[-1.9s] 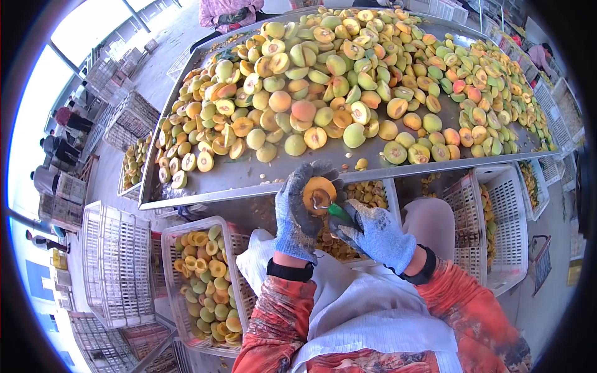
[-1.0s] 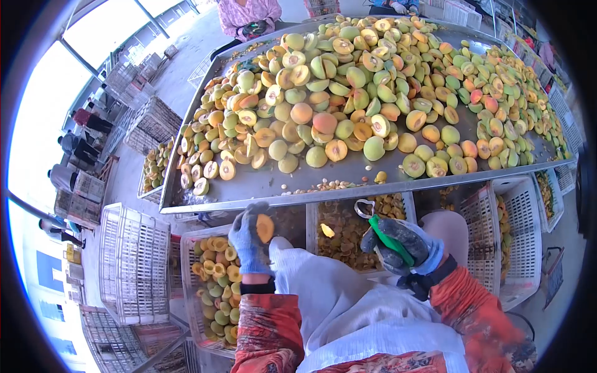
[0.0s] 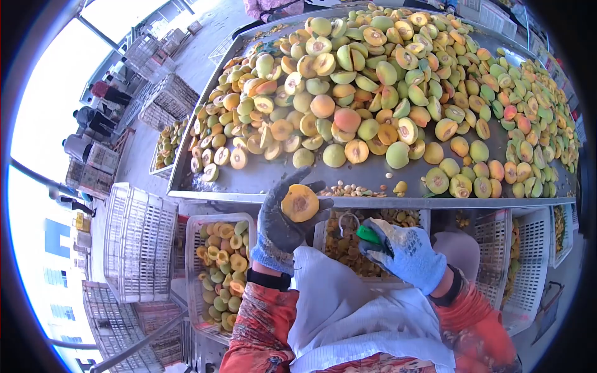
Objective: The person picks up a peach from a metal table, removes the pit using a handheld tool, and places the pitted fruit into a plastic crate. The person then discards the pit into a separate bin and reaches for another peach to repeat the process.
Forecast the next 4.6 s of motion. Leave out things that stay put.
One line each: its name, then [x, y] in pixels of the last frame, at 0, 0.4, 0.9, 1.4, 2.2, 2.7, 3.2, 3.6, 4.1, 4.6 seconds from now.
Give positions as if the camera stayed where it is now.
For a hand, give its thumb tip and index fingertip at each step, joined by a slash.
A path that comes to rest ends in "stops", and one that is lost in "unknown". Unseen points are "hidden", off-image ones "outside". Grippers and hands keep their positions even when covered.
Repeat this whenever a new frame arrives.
green-handled pitting tool: [365, 233] [336, 262] [359, 278] [364, 264] [405, 263] [402, 256] [428, 244] [377, 239] [370, 244] [364, 248]
yellow-orange peach half: [299, 202] [318, 247] [327, 231] [341, 233] hidden hidden hidden hidden hidden hidden
yellow peach half: hidden hidden hidden hidden hidden hidden [336, 130] [339, 215] [347, 249] [346, 249]
left hand: [285, 190]/[300, 172] [300, 227]/[319, 218] [326, 222]/[328, 213] [347, 228]/[349, 230] [223, 297]/[216, 296] [332, 144]/[328, 114] [343, 132]/[335, 112] [324, 201]/[339, 182] [330, 219]/[351, 216] [329, 223]/[341, 213]
right hand: [367, 254]/[371, 224] [337, 283]/[346, 253] [351, 274]/[341, 270] [362, 285]/[359, 262] [403, 275]/[393, 260] [398, 276]/[396, 262] [424, 261]/[419, 244] [379, 261]/[390, 228] [391, 256]/[388, 227] [376, 267]/[380, 237]

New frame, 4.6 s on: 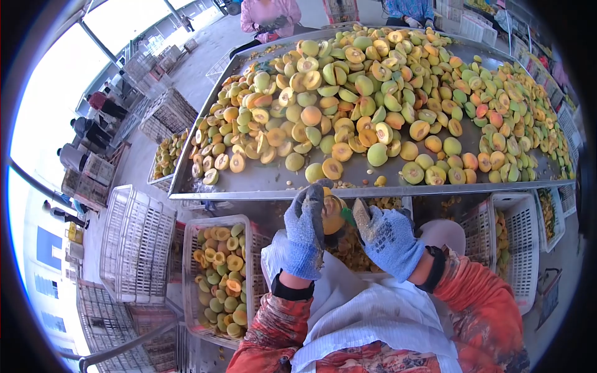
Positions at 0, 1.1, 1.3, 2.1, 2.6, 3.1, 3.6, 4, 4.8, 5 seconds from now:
green-handled pitting tool: [347, 214] [340, 232] [342, 229] [353, 214] [365, 213] [356, 210] [379, 211] [331, 229] [353, 224] [371, 226]
yellow peach half: [331, 214] [329, 211] [329, 215] [340, 197] [345, 193] [347, 196] [318, 191] [315, 211] hidden hidden
left hand: [316, 189]/[325, 186] [318, 195]/[315, 187] [323, 190]/[328, 186] [336, 166]/[342, 175] [336, 166]/[351, 168] [337, 177]/[341, 173] [332, 187]/[322, 168] [299, 195]/[311, 187] [254, 203]/[251, 195] [329, 163]/[318, 149]
right hand: [359, 231]/[359, 204] [335, 262]/[334, 232] [340, 257]/[344, 228] [349, 236]/[343, 208] [370, 232]/[352, 224] [351, 223]/[352, 202] [377, 224]/[384, 203] [335, 237]/[330, 215] [351, 237]/[350, 216] [365, 236]/[372, 214]

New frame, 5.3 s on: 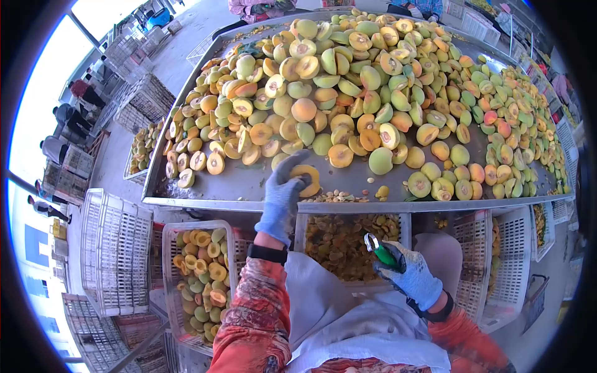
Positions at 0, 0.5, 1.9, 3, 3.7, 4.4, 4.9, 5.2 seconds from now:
green-handled pitting tool: [382, 254] [348, 270] [328, 300] [381, 273] [359, 268] [342, 276] [364, 267] [358, 254]
yellow peach half: [304, 180] [277, 228] [321, 262] [355, 229] hidden hidden hidden hidden
green-skinned peach half: [305, 181] [305, 181] [305, 181] [305, 181] [305, 181] [305, 181] [310, 183] [285, 195]
left hand: [310, 181]/[303, 154] [277, 231]/[270, 206] [326, 253]/[326, 250] [358, 213]/[362, 208] [195, 321]/[191, 318] [186, 308]/[177, 302] [310, 189]/[305, 169] [276, 195]/[289, 170]
right hand: [379, 270]/[383, 245] [353, 287]/[351, 264] [325, 310]/[323, 303] [378, 262]/[358, 283] [358, 277]/[358, 271] [336, 291]/[340, 280] [359, 281]/[370, 256] [354, 271]/[362, 245]

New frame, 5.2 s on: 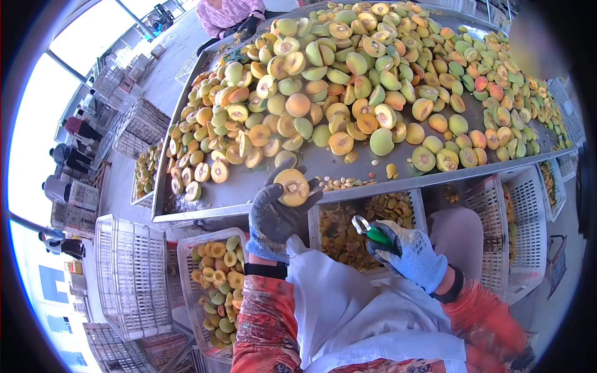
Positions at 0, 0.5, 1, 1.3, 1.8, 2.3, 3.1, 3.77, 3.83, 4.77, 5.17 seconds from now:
green-handled pitting tool: [374, 234] [317, 260] [312, 280] [331, 254] [333, 264] [378, 236] [382, 233] [380, 208] [365, 219] [261, 295] [308, 275]
green-skinned peach half: [292, 187] [297, 244] [294, 238] [316, 220] [327, 231] [368, 202] [377, 196] [360, 217] [358, 222] [222, 303] hidden
left hand: [282, 186]/[292, 161] [275, 238]/[287, 224] [287, 240]/[279, 224] [308, 219]/[300, 207] [318, 218]/[320, 213] [346, 187]/[353, 182] [367, 175]/[370, 178] [346, 210]/[357, 195] [340, 208]/[354, 202] [205, 309]/[203, 302] [231, 345]/[223, 345]
right hand: [372, 252]/[376, 224] [320, 279]/[322, 249] [303, 292]/[303, 284] [324, 270]/[327, 251] [330, 287]/[324, 263] [387, 259]/[369, 251] [385, 248]/[370, 233] [383, 217]/[381, 197] [365, 233]/[362, 209] [267, 309]/[259, 294] [310, 294]/[304, 273]

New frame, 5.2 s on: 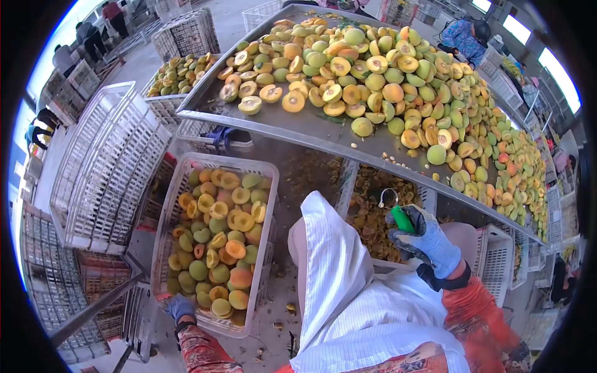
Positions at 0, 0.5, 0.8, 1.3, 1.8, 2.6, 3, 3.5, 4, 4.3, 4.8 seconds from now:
green-handled pitting tool: [400, 217] [433, 213] [441, 210] [421, 202] [418, 205] [411, 217] [419, 227] [409, 228] [415, 234] [426, 233] [482, 200]
yellow-green peach half: [362, 127] [362, 126] [356, 127] [380, 192] [401, 191] [380, 203] [389, 209] [392, 198] [400, 190] [408, 200] [419, 189]
left hand: [190, 297]/[179, 294] [368, 129]/[359, 114] [374, 124]/[366, 108] [404, 190]/[400, 170] [407, 188]/[398, 162] [406, 197]/[395, 185] [409, 197]/[400, 187] [403, 197]/[394, 188] [409, 188]/[400, 186] [423, 191]/[419, 185] [429, 159]/[436, 167]
right hand: [396, 237]/[393, 216] [432, 229]/[431, 207] [439, 222]/[443, 201] [421, 220]/[426, 197] [412, 221]/[409, 205] [409, 233]/[416, 221] [423, 237]/[410, 241] [403, 236]/[406, 221] [407, 252]/[403, 237] [433, 259]/[411, 235] [482, 218]/[467, 208]

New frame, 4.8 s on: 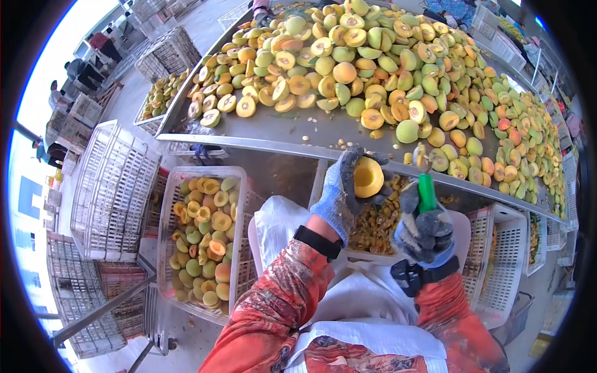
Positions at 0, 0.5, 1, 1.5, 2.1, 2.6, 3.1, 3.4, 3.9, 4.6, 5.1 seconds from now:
green-handled pitting tool: [426, 190] [385, 219] [383, 219] [396, 210] [371, 202] [327, 212] [332, 233] [349, 242] [355, 226] [373, 227] [386, 198]
yellow peach half: hidden hidden hidden [290, 108] [303, 155] [310, 204] [316, 224] [333, 212] [336, 194] [368, 180] [357, 172]
left hand: [353, 145]/[369, 151] [185, 275]/[175, 271] [232, 136]/[228, 133] [290, 104]/[285, 86] [298, 148]/[306, 143] [310, 191]/[315, 179] [315, 206]/[320, 197] [334, 205]/[338, 196] [347, 187]/[349, 174] [370, 161]/[375, 154] [374, 181]/[365, 147]
right hand: [426, 216]/[402, 203] [379, 234]/[381, 224] [378, 237]/[381, 225] [390, 224]/[392, 213] [368, 220]/[375, 199] [340, 231]/[341, 200] [342, 242]/[338, 217] [345, 257]/[348, 234] [343, 247]/[344, 223] [371, 252]/[356, 223] [381, 213]/[380, 195]

